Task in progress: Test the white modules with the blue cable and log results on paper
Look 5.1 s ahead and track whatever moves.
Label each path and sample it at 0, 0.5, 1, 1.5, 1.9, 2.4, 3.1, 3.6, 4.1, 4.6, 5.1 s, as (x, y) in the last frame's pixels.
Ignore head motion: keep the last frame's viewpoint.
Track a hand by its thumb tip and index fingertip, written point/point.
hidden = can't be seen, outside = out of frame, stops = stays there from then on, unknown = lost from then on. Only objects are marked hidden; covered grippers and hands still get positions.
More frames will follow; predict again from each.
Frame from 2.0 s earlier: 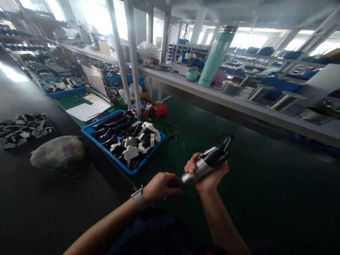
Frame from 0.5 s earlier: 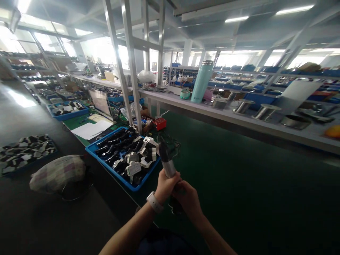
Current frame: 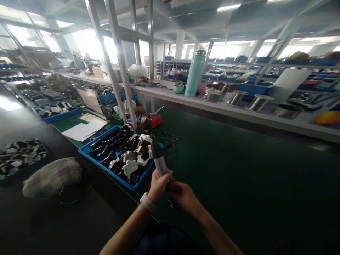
silver and black electric screwdriver: (160, 165) (163, 167) (170, 161) (176, 156) (180, 157) (180, 157) hidden hidden hidden hidden hidden
white module with black base: (177, 199) (177, 199) (177, 199) (177, 199) (175, 199) (127, 199) (11, 206) (23, 152) (48, 123) (68, 121) (76, 128)
clear module lid with white rim: hidden hidden hidden hidden hidden (119, 201) outside (18, 148) (46, 119) (68, 118) (75, 126)
left hand: (173, 171)/(169, 174) (175, 170)/(171, 172) (179, 163)/(175, 164) (178, 155)/(177, 156) (159, 182)/(160, 181) (118, 217)/(115, 200) outside (3, 153)/(14, 152) (37, 121)/(44, 120) (61, 119)/(69, 117) (71, 128)/(76, 124)
right hand: (166, 194)/(167, 193) (166, 189)/(170, 187) (170, 181)/(175, 179) (189, 196)/(192, 192) (179, 199)/(177, 192) (128, 199)/(127, 197) (37, 188)/(43, 191) (19, 153)/(23, 148) (45, 124)/(50, 118) (65, 122)/(68, 117) (77, 136)/(80, 132)

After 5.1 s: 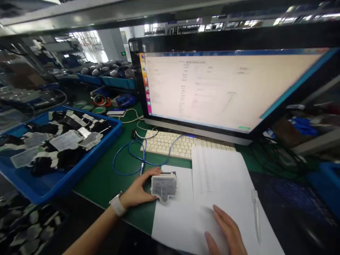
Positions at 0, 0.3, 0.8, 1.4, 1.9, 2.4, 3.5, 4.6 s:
white module with black base: (164, 186) (162, 193) (160, 193) (164, 190) (167, 184) (169, 182) stops
clear module lid with white rim: (164, 186) (165, 188) (164, 186) (167, 185) (168, 180) (170, 178) stops
left hand: (158, 197)/(159, 176) (163, 205)/(160, 171) (165, 200)/(162, 176) (165, 197)/(162, 174) (168, 194)/(167, 170) (165, 188)/(167, 173) (167, 190)/(167, 168) (168, 191)/(167, 168)
right hand: (211, 233)/(212, 214) (203, 231)/(205, 214) (200, 228)/(199, 213) (173, 213)/(170, 199) (171, 195)/(170, 184) (170, 191)/(169, 183) (171, 191)/(169, 182) (177, 190)/(183, 193)

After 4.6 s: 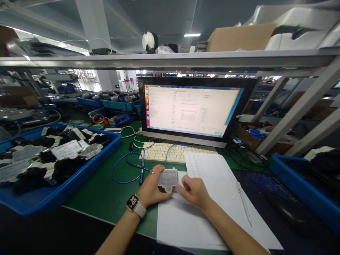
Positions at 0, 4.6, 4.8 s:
white module with black base: (168, 179) (183, 180) (164, 176)
clear module lid with white rim: (168, 178) (241, 159) (241, 159)
left hand: (169, 193)/(166, 169) (174, 208)/(169, 184) (164, 196)/(151, 172)
right hand: (177, 185)/(182, 189) (188, 190)/(188, 172) (165, 186)/(170, 171)

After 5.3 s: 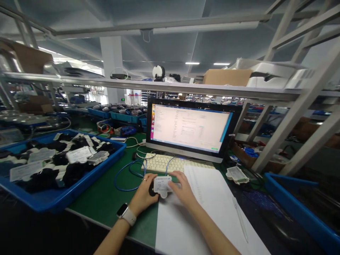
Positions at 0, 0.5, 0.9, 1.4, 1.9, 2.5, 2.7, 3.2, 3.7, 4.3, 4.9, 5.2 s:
left hand: (155, 194)/(158, 176) (154, 194)/(158, 175) (163, 202)/(160, 175) (167, 203)/(160, 175) (163, 199)/(159, 177) stops
right hand: (171, 182)/(169, 175) (166, 184)/(166, 178) stops

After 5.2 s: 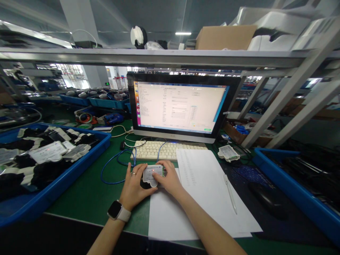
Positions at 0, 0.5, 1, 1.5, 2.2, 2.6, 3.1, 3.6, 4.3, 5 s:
blue cable with connector: (134, 161) (134, 161) (134, 161) (134, 161) (133, 173) (141, 164) (146, 161) (146, 165) (145, 169) (146, 173)
left hand: (155, 186)/(149, 166) (155, 187)/(148, 166) (155, 187)/(148, 166) (155, 187)/(148, 166) (137, 179)/(134, 174) (144, 171)/(140, 164) (149, 169)/(146, 163) (147, 171)/(146, 165) (146, 175)/(144, 170) (146, 178)/(147, 171)
right hand: (156, 174)/(156, 166) (156, 174)/(156, 167) (156, 174)/(156, 166) (156, 174)/(156, 166) (160, 167)/(156, 167) (159, 167)/(154, 167) (160, 166)/(154, 167) (160, 166)/(154, 167) (161, 167)/(157, 164) (256, 192)/(256, 183)

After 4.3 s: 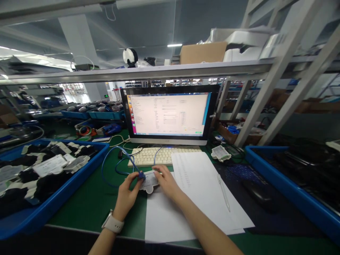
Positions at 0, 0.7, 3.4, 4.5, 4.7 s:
blue cable with connector: (141, 175) (141, 178) (122, 175) (129, 178) (129, 179)
white pen: (224, 192) (224, 192) (224, 192) (217, 225) (217, 211)
left hand: (141, 180)/(140, 175) (141, 183)/(143, 176) (127, 179)/(124, 174) (132, 178)/(130, 173) (133, 178)/(131, 173)
right hand: (156, 172)/(151, 169) (249, 189)/(250, 180) unknown

